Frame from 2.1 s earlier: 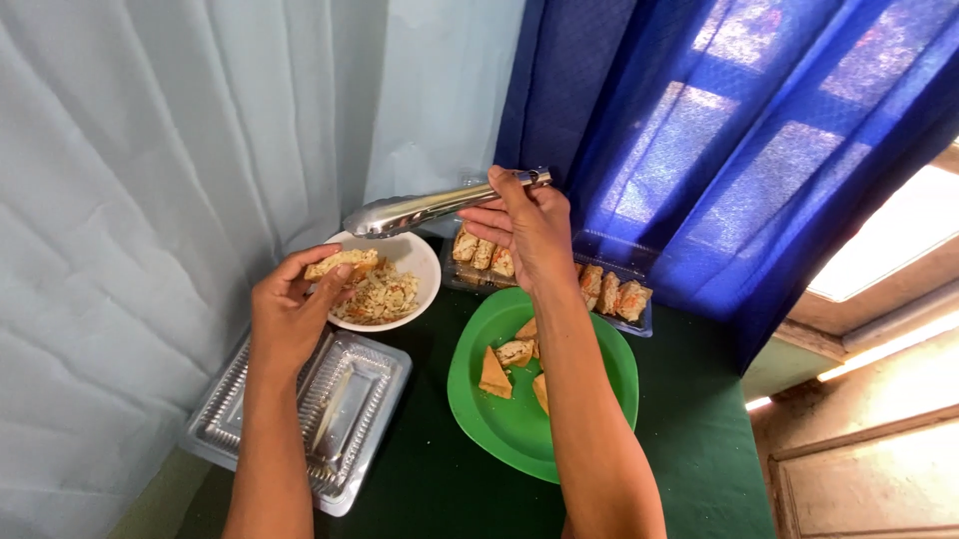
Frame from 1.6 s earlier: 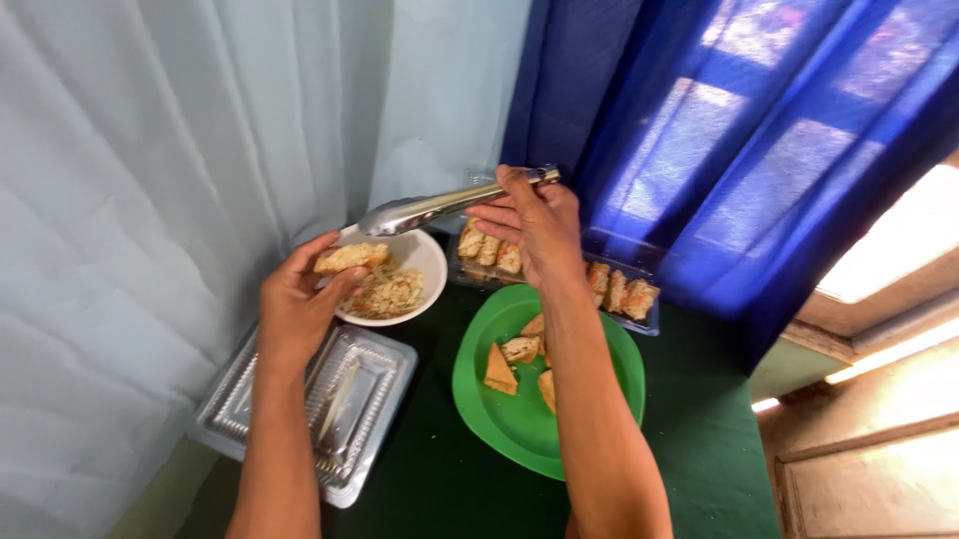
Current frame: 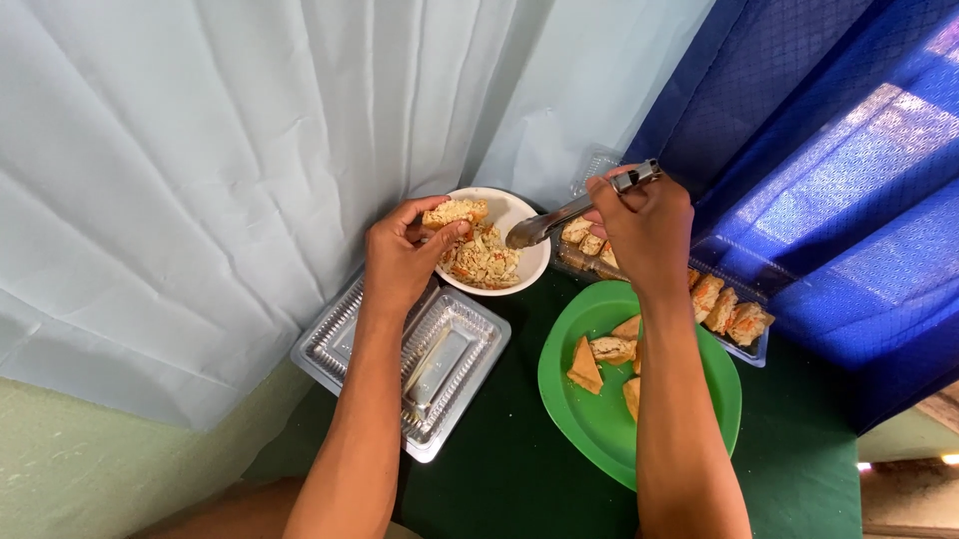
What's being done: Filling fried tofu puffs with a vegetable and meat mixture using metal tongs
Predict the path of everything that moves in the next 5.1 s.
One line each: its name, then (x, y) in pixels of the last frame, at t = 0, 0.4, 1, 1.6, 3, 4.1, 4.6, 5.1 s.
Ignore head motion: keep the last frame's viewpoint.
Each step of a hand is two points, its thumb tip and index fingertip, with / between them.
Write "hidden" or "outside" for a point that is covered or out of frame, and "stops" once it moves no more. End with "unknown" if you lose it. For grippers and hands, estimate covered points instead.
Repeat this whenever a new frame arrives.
metal tongs: (578, 207) (580, 207) (593, 177) (555, 200) (549, 231) (538, 260) (532, 277) (532, 277)
stuffed tofu puff: (454, 214) (456, 215) (463, 218) (446, 222) (454, 239) (471, 289) (448, 267) (456, 331)
left hand: (471, 227)/(450, 201) (467, 231)/(449, 203) (470, 237)/(457, 207) (472, 238)/(459, 212) (450, 247)/(437, 222) (462, 252)/(452, 233) (445, 256)/(442, 234) (446, 314)/(453, 291)
right hand: (591, 184)/(600, 184) (593, 184)/(600, 186) (636, 146)/(634, 152) (596, 170)/(591, 190) (556, 222)/(580, 215) unknown

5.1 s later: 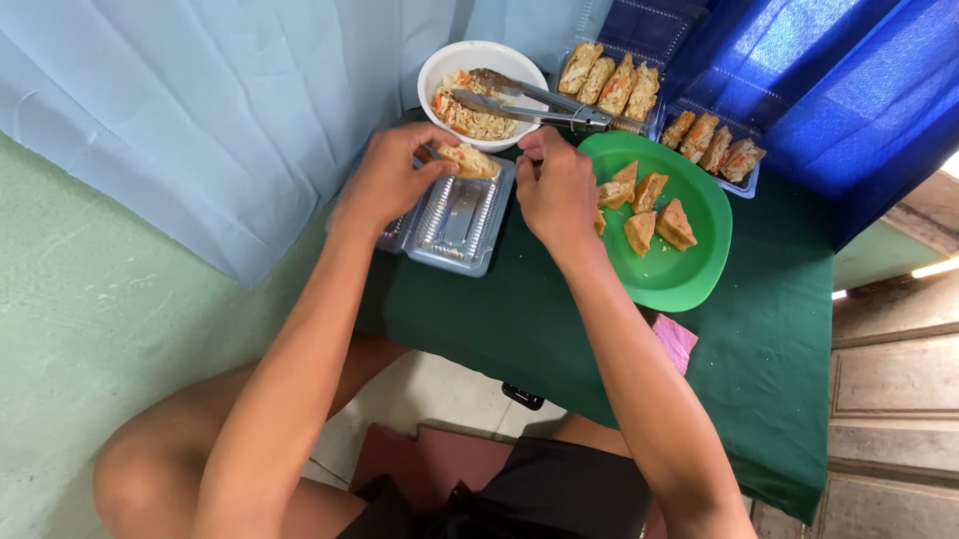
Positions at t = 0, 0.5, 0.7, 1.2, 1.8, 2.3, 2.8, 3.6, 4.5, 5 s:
left hand: (455, 166)/(459, 142) (456, 173)/(463, 151) (457, 175)/(467, 147) (450, 169)/(450, 133) (453, 163)/(450, 143) (480, 81)/(488, 89) (480, 69)/(496, 71) (590, 128)/(606, 135) (574, 214)/(575, 203) (581, 216)/(584, 209)
right hand: (524, 162)/(523, 151) (519, 176)/(511, 167) (517, 176)/(509, 167) (526, 171)/(516, 160) (491, 172)/(482, 156) (540, 112)/(535, 87) (517, 97)/(498, 53) (658, 136)/(646, 114) (636, 192)/(623, 177) (660, 205)/(658, 194)

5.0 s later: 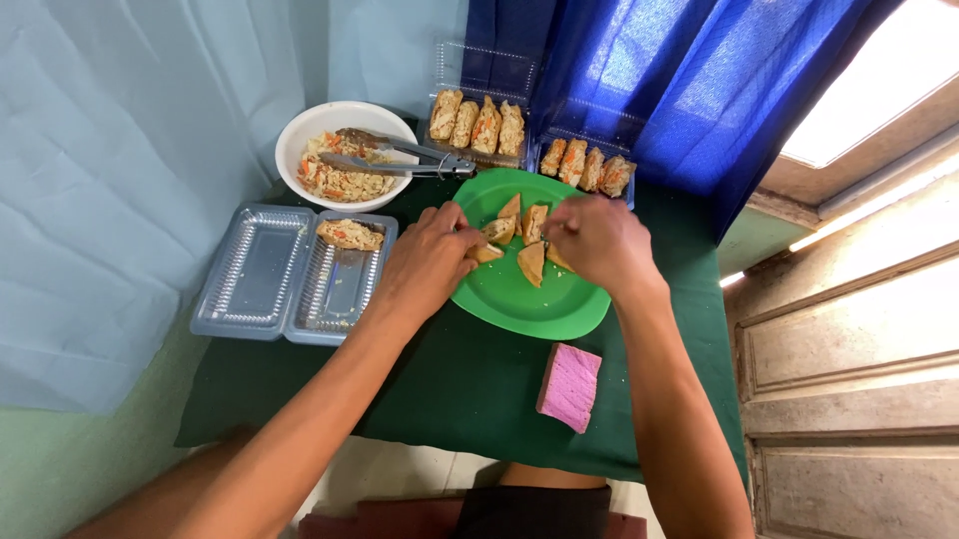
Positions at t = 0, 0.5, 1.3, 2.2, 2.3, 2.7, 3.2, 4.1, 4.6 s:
fried tofu puff: (532, 264) (525, 264) (516, 252) (484, 240) (482, 238) (452, 215) (404, 190) (355, 154) (334, 117)
fried tofu puff: (485, 253) (498, 294) hidden (492, 276) stops
fried tofu puff: (535, 223) (535, 223) (535, 223) (521, 222) (525, 218) hidden hidden (498, 190) (498, 190)
left hand: (474, 260)/(476, 252) (528, 271)/(520, 244) (499, 252)/(491, 262) (454, 247)/(451, 248) (451, 245)/(450, 246) (431, 220)/(433, 218) (408, 210)/(396, 170) (354, 179)/(347, 140) (333, 135)/(322, 100)
right hand: (548, 236)/(545, 224) (573, 245)/(566, 225) (552, 224)/(542, 211) (531, 208)/(510, 218) (538, 201)/(516, 212) (464, 202)/(460, 197) (431, 191)/(427, 176) (404, 82)/(393, 79) (431, 149)/(436, 139)

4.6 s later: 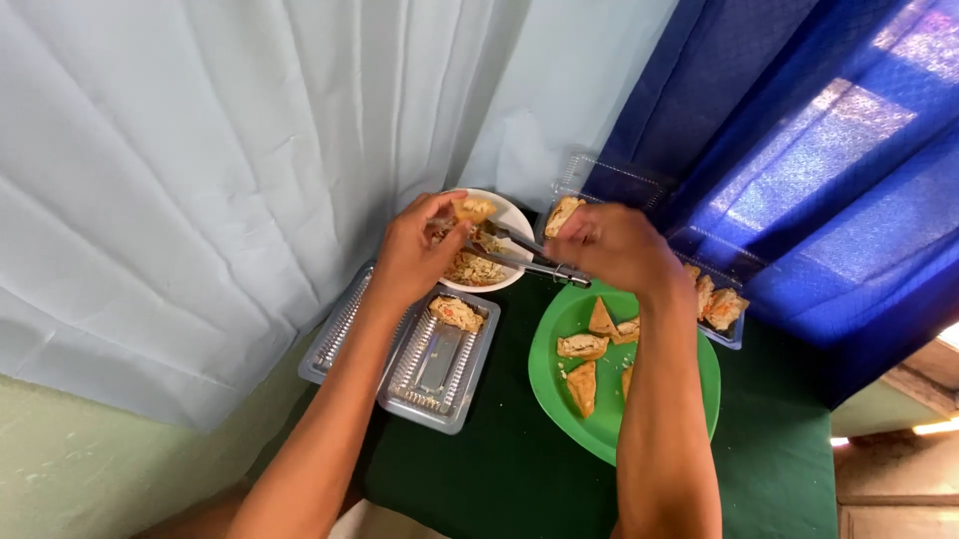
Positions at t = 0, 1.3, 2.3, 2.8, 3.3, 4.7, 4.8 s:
metal tongs: (527, 256) (519, 228) (525, 234) (503, 204) (509, 217) (499, 216) (516, 222)
fried tofu puff: (474, 210) (440, 201) (435, 201) stops
left hand: (467, 223)/(465, 192) (438, 216)/(427, 191) stops
right hand: (551, 253)/(555, 242) (524, 215)/(535, 218) (527, 221)/(538, 216) (503, 201)/(521, 190) (522, 197)/(529, 205) (504, 216)/(510, 198) (517, 222)/(518, 204)

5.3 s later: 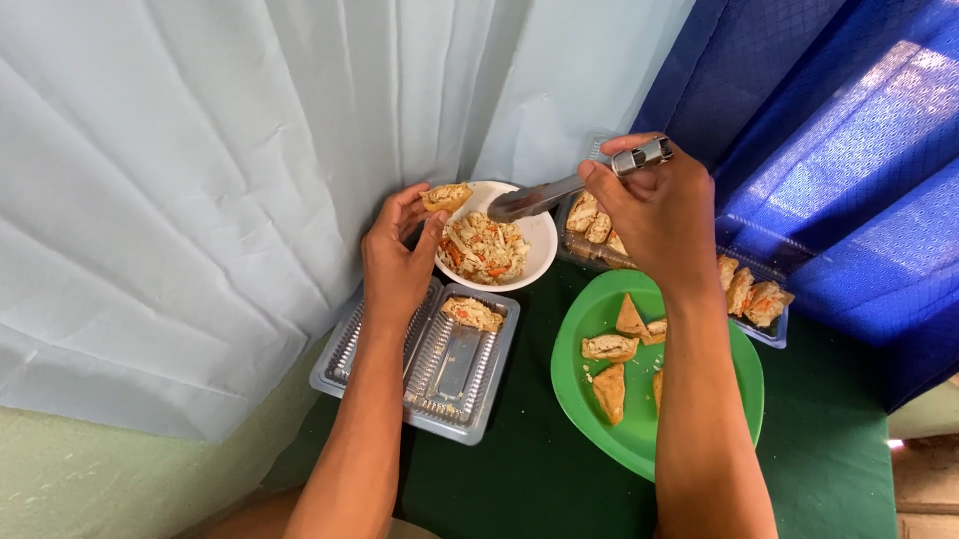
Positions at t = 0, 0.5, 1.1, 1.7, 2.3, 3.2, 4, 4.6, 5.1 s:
metal tongs: (572, 183) (566, 186) (555, 192) (525, 205) (526, 210) (591, 179) (549, 189) (565, 203) (582, 173)
fried tofu puff: (447, 196) (445, 196) (447, 200) (443, 197) (440, 197) (453, 211) (453, 215) (449, 207) (465, 214)
left hand: (442, 209)/(426, 181) (438, 210)/(423, 180) (442, 214)/(427, 183) (439, 210)/(424, 181) (438, 210)/(421, 182) (442, 220)/(440, 179) (450, 228)/(452, 189) (439, 220)/(430, 185) (454, 229)/(448, 192)
right hand: (590, 173)/(607, 157) (567, 175)/(582, 164) (559, 184)/(571, 175) (533, 198)/(543, 181) (539, 204)/(546, 180) (604, 170)/(615, 143) (554, 195)/(567, 159) (577, 195)/(583, 179) (604, 152)/(613, 137)

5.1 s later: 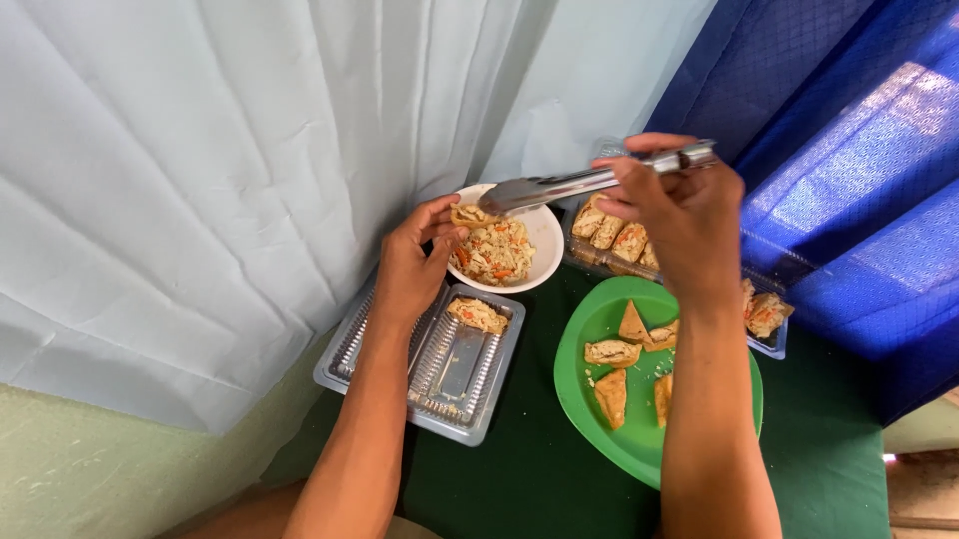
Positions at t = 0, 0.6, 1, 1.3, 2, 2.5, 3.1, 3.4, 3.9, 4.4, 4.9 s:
metal tongs: (593, 178) (578, 197) (556, 207) (600, 191) (584, 185) (603, 177) (577, 215) (530, 220) (558, 195) (576, 196) (608, 184)
fried tofu puff: (474, 216) (464, 208) (463, 208) (464, 212) (470, 217) (467, 210) (457, 205) (455, 204) (455, 203) (457, 205) (466, 213)
left hand: (462, 230)/(458, 194) (457, 223)/(447, 194) (456, 221)/(446, 191) (454, 225)/(451, 188) (463, 230)/(463, 191) (458, 225)/(453, 192) (447, 217)/(438, 186) (445, 217)/(435, 188) (445, 216)/(434, 186) (448, 217)/(438, 185) (457, 225)/(449, 191)
right hand: (616, 159)/(624, 145) (588, 188)/(603, 177) (563, 199)/(573, 186) (608, 181)/(620, 166) (597, 174)/(609, 151) (617, 163)/(632, 144) (580, 190)/(597, 187) (539, 204)/(551, 196) (569, 188)/(581, 169) (579, 190)/(593, 171) (619, 173)/(629, 158)

